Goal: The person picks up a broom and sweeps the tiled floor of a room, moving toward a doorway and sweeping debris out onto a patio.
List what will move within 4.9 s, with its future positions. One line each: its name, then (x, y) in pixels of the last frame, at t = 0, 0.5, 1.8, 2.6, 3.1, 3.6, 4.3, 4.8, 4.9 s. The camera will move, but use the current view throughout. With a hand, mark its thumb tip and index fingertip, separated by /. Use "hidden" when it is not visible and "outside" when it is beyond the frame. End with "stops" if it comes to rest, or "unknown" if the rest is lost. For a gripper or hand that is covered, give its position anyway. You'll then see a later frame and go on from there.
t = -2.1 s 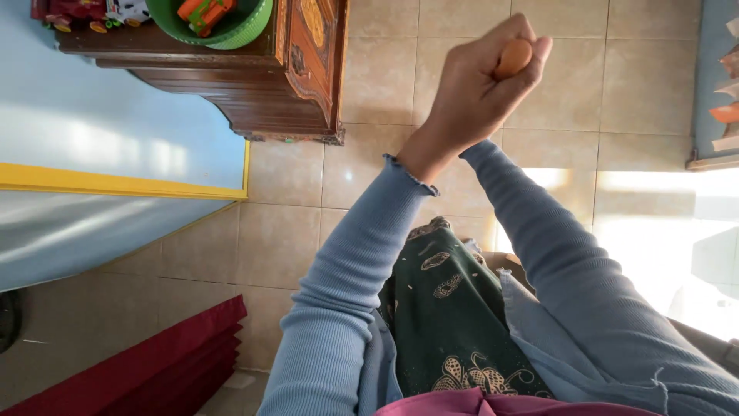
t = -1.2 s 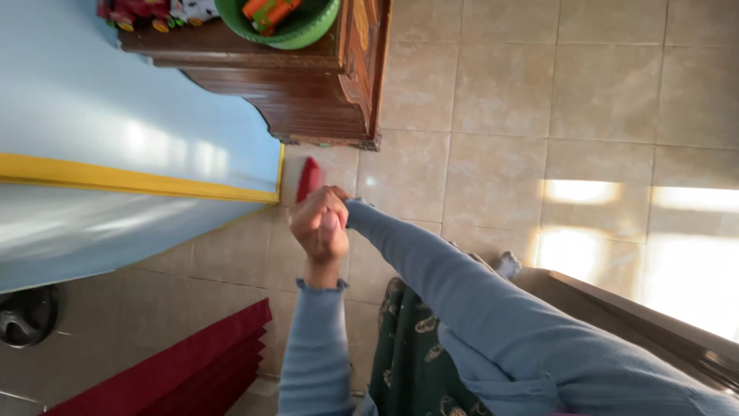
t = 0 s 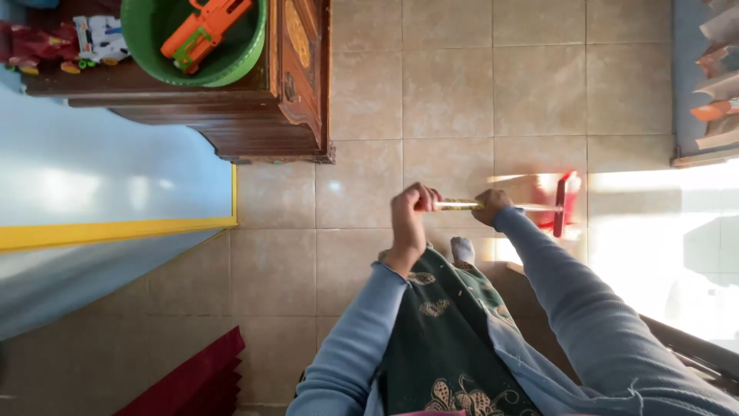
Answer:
broom with red head and patterned handle: (468, 205) (501, 91) (689, 126) outside outside outside outside outside outside
left hand: (415, 186)/(424, 206) (590, 73)/(554, 118) outside outside outside outside outside outside outside
right hand: (469, 208)/(473, 201) (442, 129)/(450, 131) (616, 158)/(617, 154) (655, 89)/(666, 90) (722, 134)/(738, 143) (714, 138)/(720, 140) (731, 220)/outside (671, 115)/(686, 110) (656, 145)/(669, 142)

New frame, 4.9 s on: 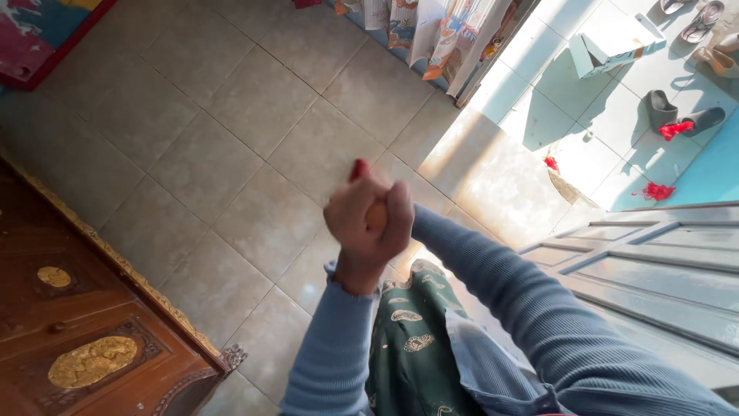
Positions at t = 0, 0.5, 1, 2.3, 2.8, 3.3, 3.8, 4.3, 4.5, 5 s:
broom with red head and patterned handle: (361, 173) (421, 198) outside outside outside outside outside outside outside outside
left hand: (404, 176)/(393, 201) (352, 214)/(365, 228) outside outside outside outside outside outside outside outside
right hand: (367, 223)/(373, 213) (439, 194)/(443, 191) outside outside outside outside outside outside outside outside

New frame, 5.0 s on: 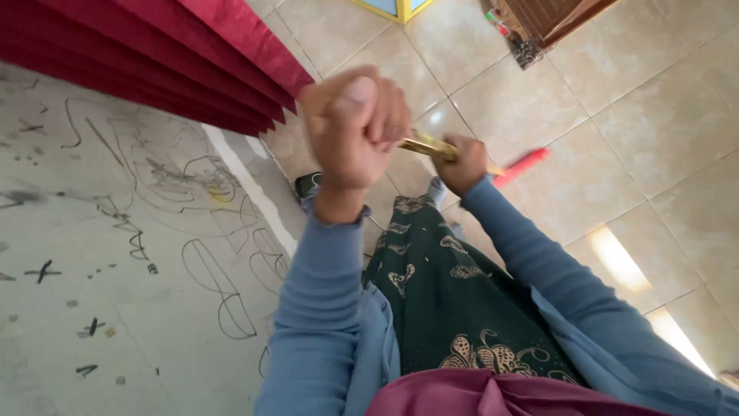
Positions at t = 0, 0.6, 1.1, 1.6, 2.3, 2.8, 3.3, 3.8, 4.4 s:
broom with red head and patterned handle: (433, 147) (305, 175) (325, 174) (505, 200) (649, 196) outside outside outside outside
left hand: (358, 92)/(365, 135) (323, 198)/(319, 210) (237, 133)/(256, 165) (480, 149)/(475, 173) outside/(726, 162) outside outside outside outside
right hand: (436, 152)/(444, 153) (313, 182)/(315, 178) (322, 165)/(330, 162) (498, 209)/(505, 205) (577, 205)/(588, 208) outside outside outside outside

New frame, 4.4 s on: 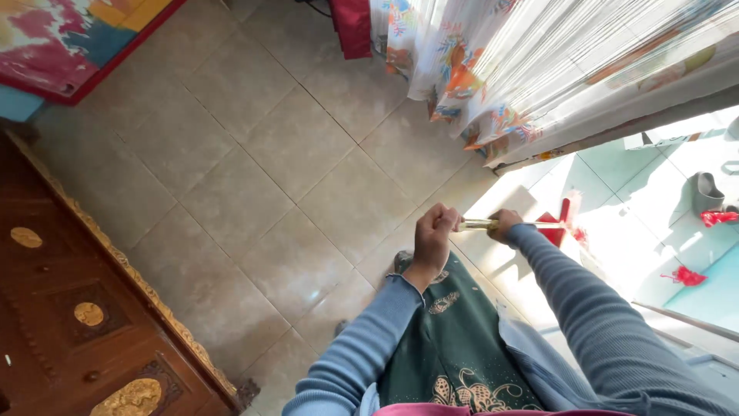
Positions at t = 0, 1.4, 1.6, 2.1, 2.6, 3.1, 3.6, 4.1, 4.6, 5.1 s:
broom with red head and patterned handle: (485, 224) (359, 32) (412, 42) (390, 130) (385, 169) (534, 223) (586, 234) (582, 303) outside (720, 280)
left hand: (451, 208)/(451, 225) outside (430, 34)/(402, 50) (404, 112)/(354, 116) (453, 218)/(430, 227) (530, 240)/(514, 241) (652, 284)/(617, 262) outside/(721, 273) outside outside
right hand: (486, 227)/(486, 227) (360, 73)/(370, 77) (399, 94)/(403, 95) (365, 151)/(370, 145) (379, 206)/(380, 205) (524, 216)/(526, 213) (542, 211)/(549, 208) (541, 278)/(528, 284) (717, 242)/(700, 251) (651, 259)/(646, 261)

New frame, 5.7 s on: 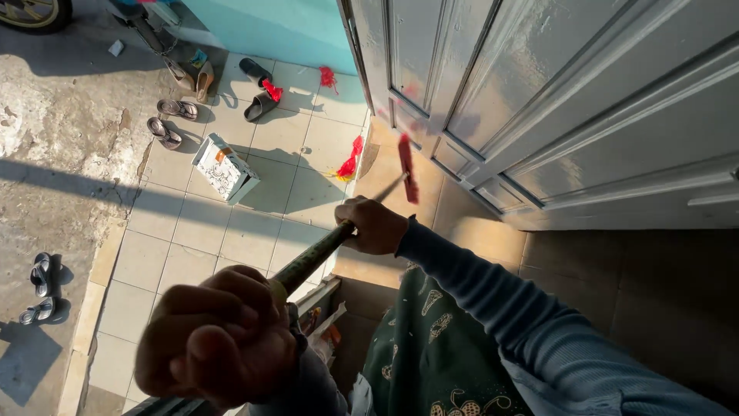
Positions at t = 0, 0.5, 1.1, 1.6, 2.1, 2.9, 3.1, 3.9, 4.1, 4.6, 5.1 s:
broom with red head and patterned handle: (329, 245) (370, 277) (330, 374) (358, 317) (312, 406) (470, 388) (407, 373) outside outside outside (368, 324)
left hand: (202, 337)/(231, 339) (317, 279)/(306, 304) outside (306, 318)/(304, 327) outside outside outside outside outside (507, 412)/outside outside
right hand: (341, 241)/(349, 228) (378, 266)/(380, 270) (357, 339)/(373, 346) (361, 298)/(364, 305) (308, 348)/(329, 345) (455, 348)/(463, 360) (383, 316)/(394, 322) outside outside (533, 384)/(542, 397) (329, 296)/(338, 294)

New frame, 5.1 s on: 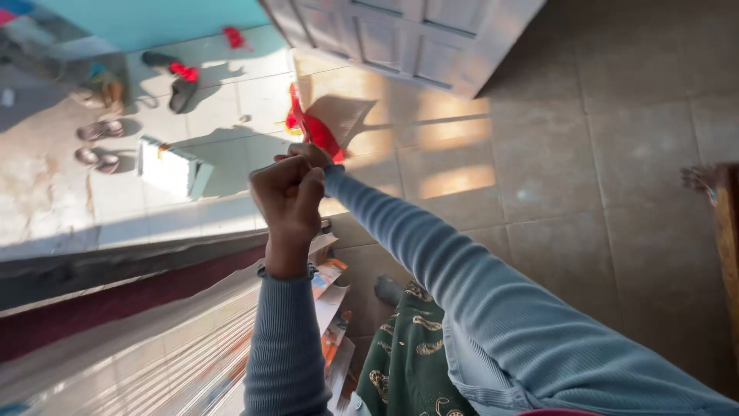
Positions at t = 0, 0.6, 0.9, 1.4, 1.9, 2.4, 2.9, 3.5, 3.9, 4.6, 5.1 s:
broom with red head and patterned handle: (309, 141) (302, 144) (211, 80) (142, 48) (127, 15) (101, 11) (102, 16) (83, 9) (104, 42) (149, 44) (99, 8)
crumpled red plastic scrap: (234, 37) (234, 37) (234, 37) (234, 37) outside (109, 25) (129, 49) (56, 28) (67, 60) stops
crumpled red plastic scrap: (184, 72) (184, 72) (184, 72) (184, 72) (184, 72) (184, 72) (184, 72) outside (56, 29) (43, 40) (43, 40)
red and yellow plastic scrap: (292, 120) (292, 120) (292, 120) (292, 120) (292, 120) (292, 120) (292, 120) (292, 120) (292, 120) (279, 124) (236, 155)
left hand: (311, 168)/(292, 196) (228, 92)/(217, 133) outside/(143, 24) outside outside/(60, 2) outside outside outside outside outside/(80, 9) outside/(21, 8)
right hand: (277, 166)/(289, 165) (271, 145)/(269, 146) (222, 94)/(233, 107) (186, 89)/(203, 87) (178, 52)/(180, 39) (162, 53)/(167, 46) (165, 55)/(167, 47) (151, 53)/(151, 44) (162, 83)/(162, 76) (200, 84)/(204, 75) (151, 81)/(158, 74)

